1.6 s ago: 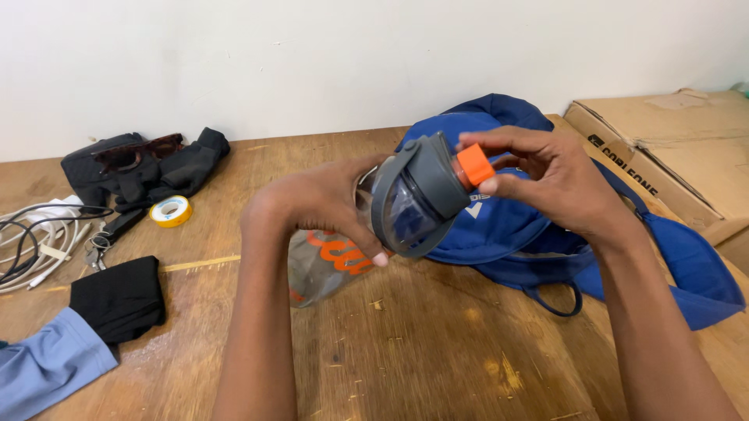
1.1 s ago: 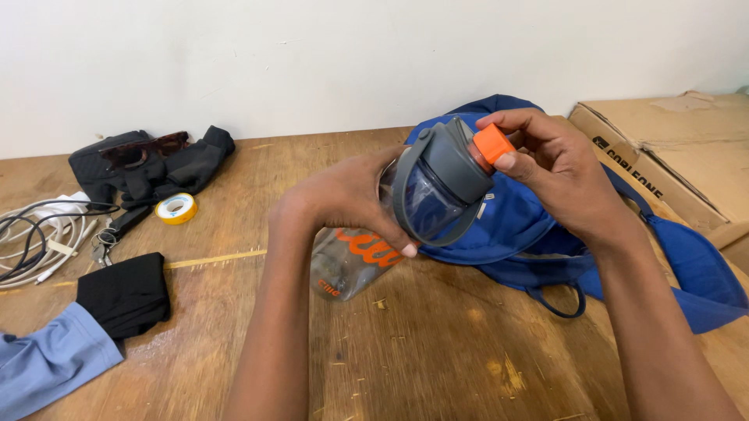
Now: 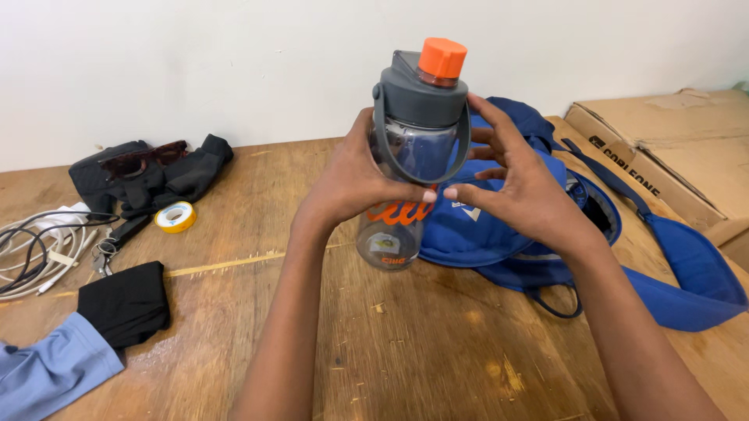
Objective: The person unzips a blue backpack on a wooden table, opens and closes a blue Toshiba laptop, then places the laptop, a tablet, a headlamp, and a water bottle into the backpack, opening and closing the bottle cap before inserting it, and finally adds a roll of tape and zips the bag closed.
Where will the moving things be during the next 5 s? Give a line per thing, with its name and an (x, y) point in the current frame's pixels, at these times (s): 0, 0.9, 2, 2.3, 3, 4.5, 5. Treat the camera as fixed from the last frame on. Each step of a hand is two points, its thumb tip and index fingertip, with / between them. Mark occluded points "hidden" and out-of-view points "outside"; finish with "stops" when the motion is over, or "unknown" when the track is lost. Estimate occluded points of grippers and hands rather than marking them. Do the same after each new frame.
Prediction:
clear water bottle with gray lid and orange cap: (407, 164) (532, 136) (540, 179) (519, 168) (472, 193) stops
blue backpack: (509, 199) (509, 199) (520, 180) (511, 186) (522, 185) (498, 180) (494, 173)
left hand: (433, 201)/(389, 111) (503, 202)/(508, 149) (468, 77)/(470, 64) (472, 82)/(473, 69) (509, 150)/(508, 131) (449, 220)/(452, 170) (483, 207)/(468, 162)
right hand: (449, 197)/(471, 97) (578, 162)/(594, 118) (587, 198)/(595, 149) (510, 195)/(558, 141) (447, 204)/(496, 182) (496, 264)/(504, 248) (489, 276)/(489, 250)

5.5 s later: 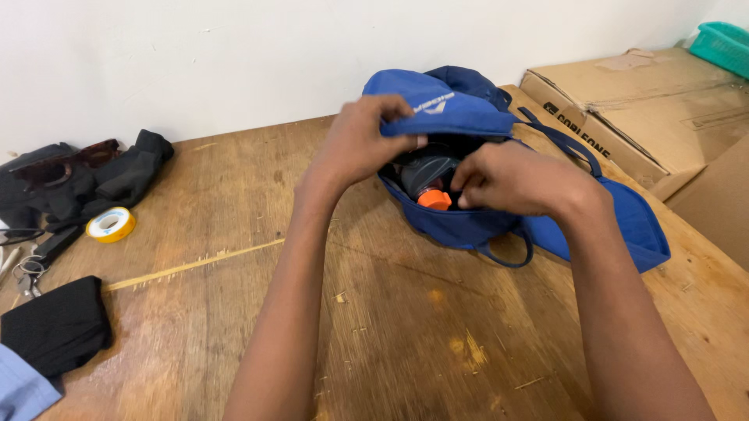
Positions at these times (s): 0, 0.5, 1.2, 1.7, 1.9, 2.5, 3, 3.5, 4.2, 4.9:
blue backpack: (451, 152) (465, 153) (468, 139) (459, 141) (458, 145) (419, 155) stops
yellow and white tape roll: (110, 223) (110, 223) (110, 223) (110, 223) (110, 223) (110, 223) (110, 223) (110, 223) (109, 223) (218, 201)
left hand: (422, 146)/(411, 123) (427, 135)/(419, 99) (455, 185)/(445, 95) (441, 193)/(431, 92) (438, 185)/(423, 87) (386, 146)/(368, 83) (197, 221)/(164, 167) (135, 241)/(82, 204) (117, 248)/(110, 230) (228, 228)/(197, 166)
right hand: (466, 199)/(456, 189) (522, 112)/(510, 103) (529, 95)/(521, 79) (522, 87)/(504, 76) (531, 96)/(506, 99) (415, 138)/(406, 108) (264, 230)/(246, 186) (130, 242)/(131, 217) (157, 243)/(158, 239) (227, 226)/(210, 176)

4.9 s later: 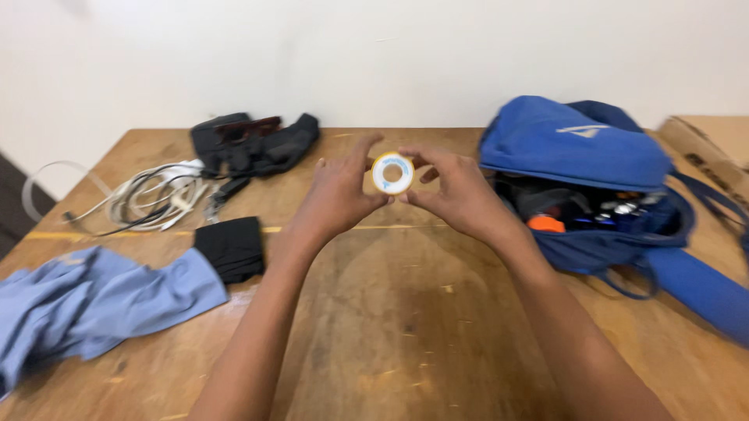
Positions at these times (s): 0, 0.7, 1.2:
yellow and white tape roll: (392, 173) (716, 222) (664, 239)
left hand: (391, 197)/(381, 143) (643, 250)/(649, 215) (599, 316)/(608, 294)
right hand: (398, 194)/(396, 151) (708, 248)/(713, 204) (676, 260)/(676, 230)

